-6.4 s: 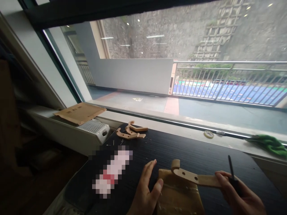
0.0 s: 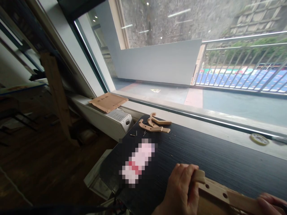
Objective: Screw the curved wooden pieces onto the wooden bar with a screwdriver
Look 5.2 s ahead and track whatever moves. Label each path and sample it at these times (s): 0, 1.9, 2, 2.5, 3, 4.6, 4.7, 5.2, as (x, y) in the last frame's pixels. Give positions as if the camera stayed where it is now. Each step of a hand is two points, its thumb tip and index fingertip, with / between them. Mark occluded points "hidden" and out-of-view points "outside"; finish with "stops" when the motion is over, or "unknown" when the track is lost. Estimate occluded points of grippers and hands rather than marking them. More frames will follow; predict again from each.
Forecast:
plastic-wrapped wooden block: (222, 204) outside outside outside outside (223, 210) (223, 211) (225, 214)
black screwdriver: hidden hidden outside (284, 203) outside hidden hidden hidden
curved wooden piece: (220, 192) (229, 214) (229, 195) (221, 191) (226, 185) (220, 205) (218, 200) (219, 196)
left hand: (196, 186)/(200, 169) (196, 199)/(200, 183) (198, 183)/(202, 169) (196, 177)/(198, 166) (201, 175)/(201, 161) (189, 200)/(193, 185) (189, 195)/(193, 181) (190, 189)/(193, 176)

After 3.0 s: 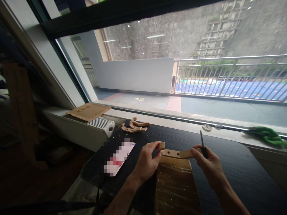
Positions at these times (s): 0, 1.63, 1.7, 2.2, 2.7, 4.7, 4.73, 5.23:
plastic-wrapped wooden block: (175, 185) (174, 169) (173, 169) (174, 171) (174, 173) hidden hidden (174, 182)
black screwdriver: (204, 148) hidden hidden hidden (198, 151) hidden hidden (191, 154)
curved wooden piece: (175, 153) (172, 167) (172, 165) (173, 163) (173, 160) hidden hidden (171, 166)
small metal screw: (116, 138) (116, 138) (116, 138) (116, 138) (116, 138) (115, 138) (115, 138) (146, 136)
left hand: (162, 151)/(162, 143) (155, 170)/(158, 160) (155, 167)/(158, 158) (156, 164)/(158, 155) (155, 162)/(158, 152) (115, 137)/(114, 134) (115, 137)/(114, 134) (142, 135)/(144, 136)

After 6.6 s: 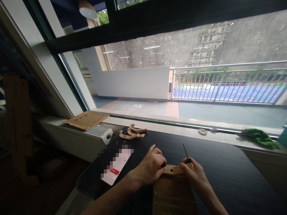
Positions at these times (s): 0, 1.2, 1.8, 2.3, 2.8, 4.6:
plastic-wrapped wooden block: (173, 193) (173, 199) (174, 196) (171, 178) (175, 183) (175, 177)
small metal screw: hidden hidden (160, 162) (149, 150) hidden hidden
left hand: (163, 169)/(167, 169) (162, 169)/(166, 170) (161, 162)/(164, 158) (149, 159)/(152, 151) (159, 165)/(165, 167) (159, 166)/(164, 167)

